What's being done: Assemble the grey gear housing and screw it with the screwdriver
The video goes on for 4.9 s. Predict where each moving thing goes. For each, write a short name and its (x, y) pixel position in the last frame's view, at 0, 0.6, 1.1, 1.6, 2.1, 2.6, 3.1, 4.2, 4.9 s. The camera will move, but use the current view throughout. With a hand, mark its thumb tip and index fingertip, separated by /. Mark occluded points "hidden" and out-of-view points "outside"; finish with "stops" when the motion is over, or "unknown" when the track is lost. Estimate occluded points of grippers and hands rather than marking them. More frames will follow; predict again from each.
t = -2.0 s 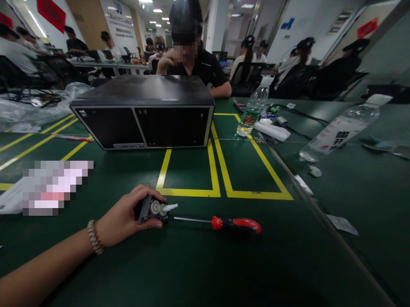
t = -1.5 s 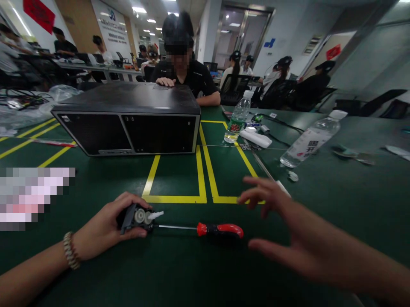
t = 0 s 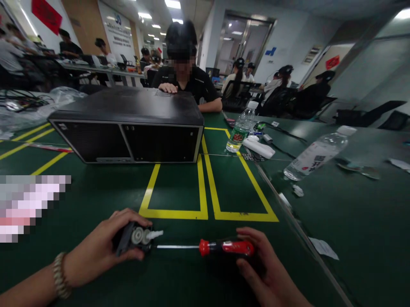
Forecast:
red and black screwdriver: (205, 247) (202, 248) (201, 247) (201, 245) (200, 246) (199, 244) (199, 244) (198, 243) (199, 246)
right hand: (238, 255)/(232, 229) (236, 263)/(231, 234) (235, 257)/(230, 231) (235, 256)/(230, 229) (235, 254)/(228, 228) (235, 254)/(229, 228) (234, 255)/(230, 231) (233, 253)/(226, 232) (234, 252)/(227, 237)

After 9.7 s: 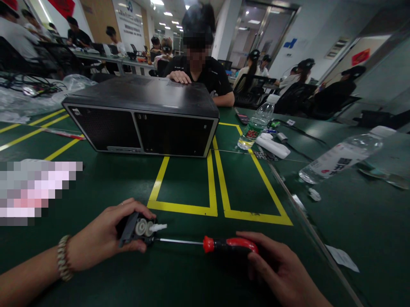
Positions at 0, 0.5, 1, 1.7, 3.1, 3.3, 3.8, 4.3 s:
right hand: (246, 252)/(235, 233) (245, 251)/(235, 237) (244, 251)/(237, 241) (242, 253)/(238, 235) (246, 256)/(237, 229) (246, 256)/(238, 239) stops

